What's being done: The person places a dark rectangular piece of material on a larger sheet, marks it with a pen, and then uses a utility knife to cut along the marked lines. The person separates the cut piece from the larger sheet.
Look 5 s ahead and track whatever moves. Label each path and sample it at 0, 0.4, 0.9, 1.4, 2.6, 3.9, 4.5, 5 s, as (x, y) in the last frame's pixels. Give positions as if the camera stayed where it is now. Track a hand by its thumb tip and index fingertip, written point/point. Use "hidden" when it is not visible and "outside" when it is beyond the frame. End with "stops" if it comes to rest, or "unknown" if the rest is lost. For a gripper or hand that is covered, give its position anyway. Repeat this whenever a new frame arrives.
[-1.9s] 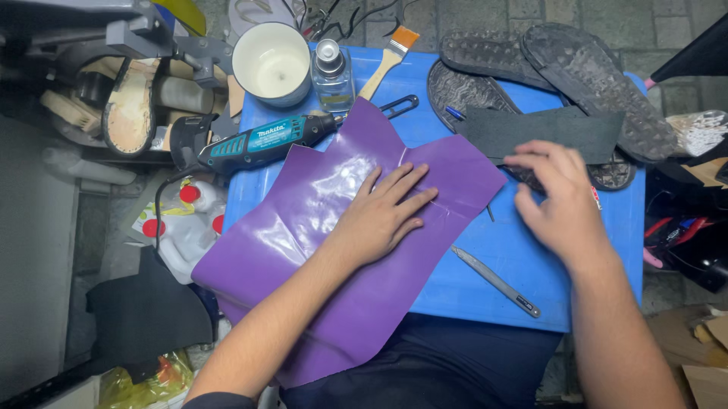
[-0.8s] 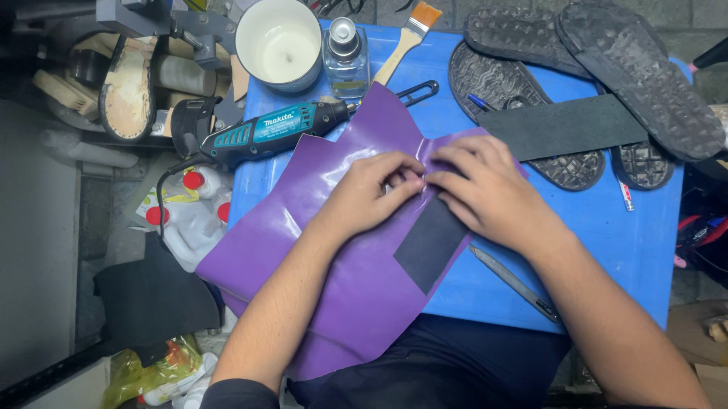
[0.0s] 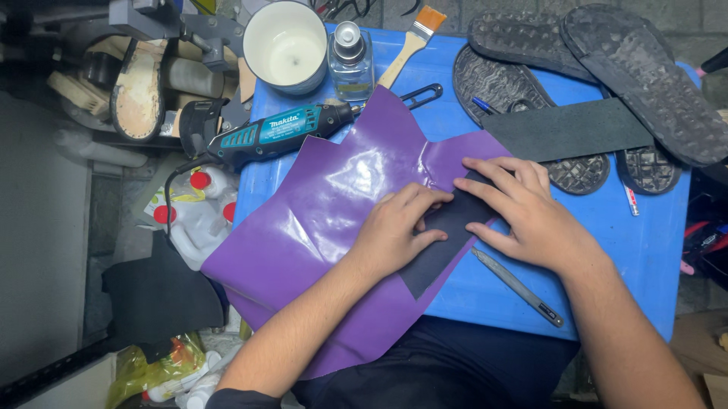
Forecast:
purple leather sheet with pale backing: (347, 233) (350, 232) (361, 233) (302, 275) (310, 259) (321, 261) (328, 253) (328, 253)
dark navy leather strip template: (453, 227) (466, 212) (516, 299) (412, 270) (432, 221) (472, 215) (455, 218) (464, 233)
left hand: (443, 242)/(448, 202) (454, 299)/(417, 230) (398, 313)/(406, 272) (304, 353)/(321, 297) (282, 176)/(240, 157) (415, 242)/(380, 180) (417, 212)/(390, 188) (445, 242)/(450, 205)
right hand: (472, 231)/(458, 185) (501, 196)/(508, 188) (552, 241)/(555, 232) (433, 252)/(440, 238) (462, 200)/(465, 194) (488, 209)/(480, 191) (494, 217)/(497, 199) (491, 225)/(483, 211)

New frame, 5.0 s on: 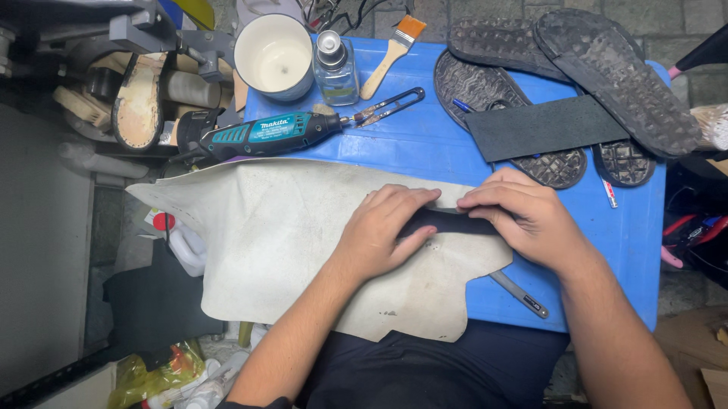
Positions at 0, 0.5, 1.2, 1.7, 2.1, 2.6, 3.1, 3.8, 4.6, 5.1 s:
purple leather sheet with pale backing: (313, 241) (313, 241) (313, 241) (313, 241) (286, 248) (284, 258) (256, 262) (371, 175) (368, 199) (354, 181)
dark navy leather strip template: (446, 222) (423, 187) (415, 212) (422, 210) (409, 234) (382, 242) (395, 265) (453, 255) (464, 261) (398, 249)
grey utility knife: (512, 289) (512, 289) (512, 289) (561, 305) (464, 234) (429, 252) (429, 257) (482, 240) (489, 192) (502, 204)
clear plastic ruler: (353, 192) (353, 192) (353, 192) (353, 192) (353, 192) (353, 192) (353, 192) (353, 192) (481, 205) (491, 242)
left hand: (429, 232)/(432, 196) (405, 195)/(403, 167) (378, 202)/(354, 186) (391, 217)/(368, 175) (394, 226)/(373, 207) (196, 211)/(172, 186) (99, 192)/(96, 177) (344, 133)/(361, 99) (444, 241)/(438, 183) (370, 218)/(385, 187)
right hand: (473, 214)/(464, 201) (442, 224)/(447, 196) (473, 245)/(476, 213) (571, 326)/(562, 302) (443, 261)/(459, 211) (440, 249)/(416, 235) (431, 265)/(394, 242) (463, 258)/(466, 228) (469, 204)/(489, 175) (480, 211)/(480, 195)

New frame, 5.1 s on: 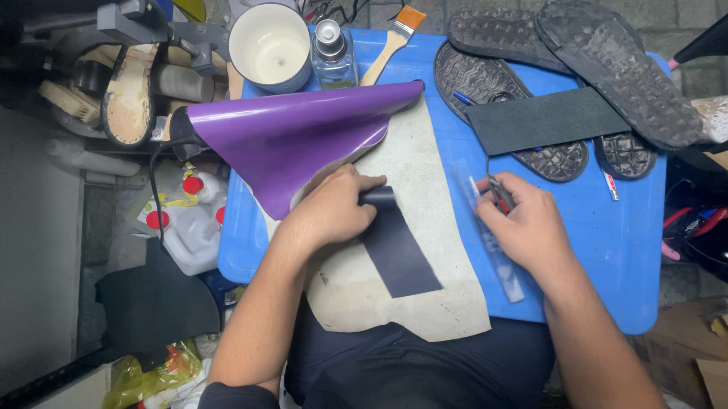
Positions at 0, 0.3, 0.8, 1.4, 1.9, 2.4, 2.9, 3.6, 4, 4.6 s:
purple leather sheet with pale backing: (347, 170) (338, 165) (338, 165) (332, 154) (331, 155) (341, 156) (351, 187) stops
dark navy leather strip template: (394, 241) (379, 219) (377, 223) (377, 223) (374, 210) (408, 225) (459, 231) (445, 244) (452, 248) (465, 248)
grey utility knife: (500, 195) (462, 202) (461, 199) (496, 195) (481, 246) (493, 230) (490, 264) (504, 285) (493, 295) (507, 313)
clear plastic ruler: (489, 233) (448, 239) (451, 236) (496, 201) (508, 215) stops
left hand: (366, 211)/(381, 179) (353, 194)/(371, 145) (395, 220)/(397, 197) (379, 231)/(370, 162) (379, 184)/(373, 143) (395, 196)/(402, 189) (432, 207)/(442, 169) (433, 204)/(426, 183) (428, 202)/(414, 185) (421, 247)/(421, 217)
right hand: (478, 203)/(479, 187) (441, 210)/(443, 193) (441, 210)/(450, 181) (484, 203)/(486, 182) (454, 254)/(465, 224) (470, 235)/(477, 214) (460, 278)/(470, 249) (466, 286)/(472, 265) (454, 313)/(467, 274) (482, 320)/(480, 297)

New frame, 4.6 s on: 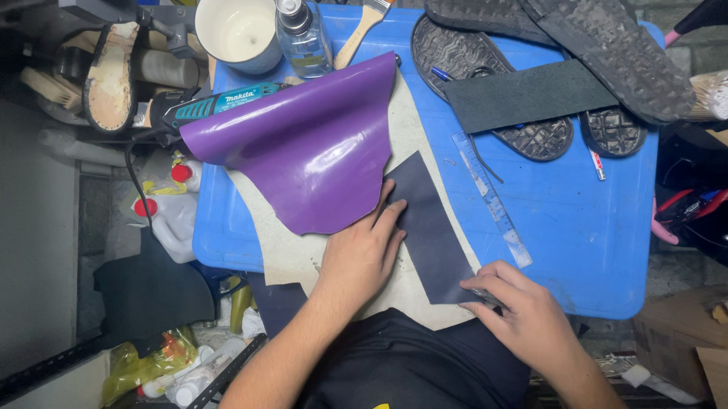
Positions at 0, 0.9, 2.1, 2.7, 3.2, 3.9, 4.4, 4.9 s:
purple leather sheet with pale backing: (330, 182) (321, 198) (274, 202) (279, 181) stops
dark navy leather strip template: (430, 231) (413, 242) (362, 201) (394, 196) (405, 200) (413, 200) stops
grey utility knife: (489, 299) (470, 254) (422, 200) (474, 234) (484, 233) (498, 233) (492, 241) (503, 245)
left hand: (401, 234)/(400, 203) (217, 172)/(159, 155) (180, 194)/(158, 179) (371, 190)/(366, 149) (377, 194)/(365, 147) (387, 202)/(383, 179) (385, 205)/(382, 180) (422, 239)/(408, 198)
right hand: (467, 307)/(465, 283) (435, 272)/(465, 215) (409, 209)/(411, 191) (446, 262)/(459, 218) (460, 245)/(476, 228) (470, 239)/(479, 229) (477, 245)/(482, 237) (479, 244)/(484, 228)

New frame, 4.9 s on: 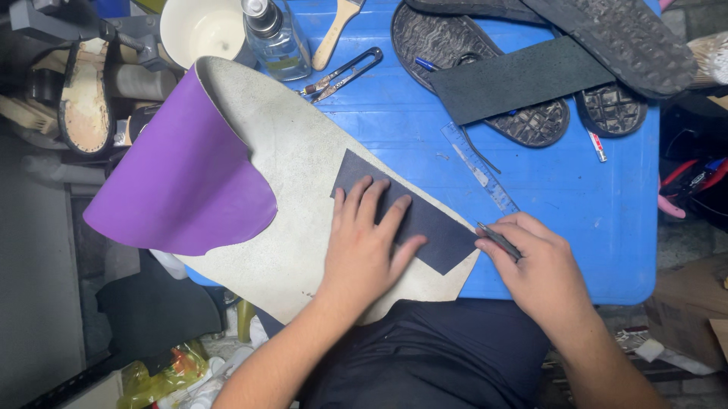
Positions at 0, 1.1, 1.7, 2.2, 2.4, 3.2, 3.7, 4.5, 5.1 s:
grey utility knife: (503, 243) (559, 197) stops
black and blue marker pen: (437, 70) (437, 70) (437, 70) (437, 70) (437, 70) (446, 23) (487, 185) (551, 250) (536, 250)
blue pen cap: (425, 64) (425, 64) (425, 64) (425, 64) (425, 64) (435, 62) (430, 218) (448, 260) (450, 270)
left hand: (419, 241)/(402, 200) (399, 257)/(412, 188) (387, 242)/(398, 185) (381, 235)/(397, 190) (393, 238)/(403, 194) (431, 244)/(426, 207) (443, 225)/(439, 200) (445, 256)/(440, 253) (441, 264)/(447, 257)
right hand: (479, 242)/(483, 225) (482, 256)/(478, 237) (471, 245)/(474, 228) (474, 236)/(478, 217) (472, 143)/(474, 132) (461, 0)/(458, 3) (473, 186)/(459, 185) (506, 237)/(505, 226) (494, 237)/(493, 228)

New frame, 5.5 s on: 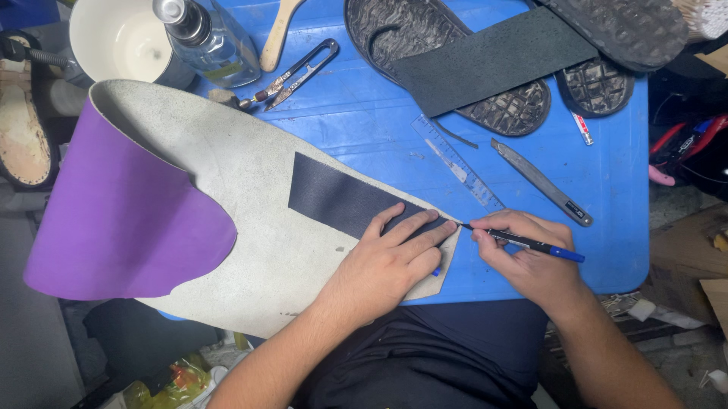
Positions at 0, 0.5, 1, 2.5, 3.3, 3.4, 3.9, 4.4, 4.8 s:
black and blue marker pen: (522, 242) (521, 241) (536, 239) (484, 264) (496, 244) (505, 245) (479, 251) (470, 239) (433, 241)
blue pen cap: (436, 272) (435, 272) (435, 270) (410, 264) (412, 249) (417, 251) (424, 254) (418, 248) hidden
left hand: (426, 267)/(432, 258) (426, 268)/(432, 258) (430, 267)/(428, 260) (431, 282)/(410, 290) (410, 260)/(411, 257) (413, 261)/(415, 256) (425, 265)/(428, 250) (421, 261)/(421, 250) (407, 265)/(408, 246)
right hand: (477, 233)/(476, 223) (477, 234)/(476, 224) (492, 230)/(485, 221) (482, 252)/(460, 267) (511, 247)/(485, 231) (518, 248)/(493, 230) (464, 257)/(456, 244) (460, 240)/(449, 219) (434, 243)/(429, 228)

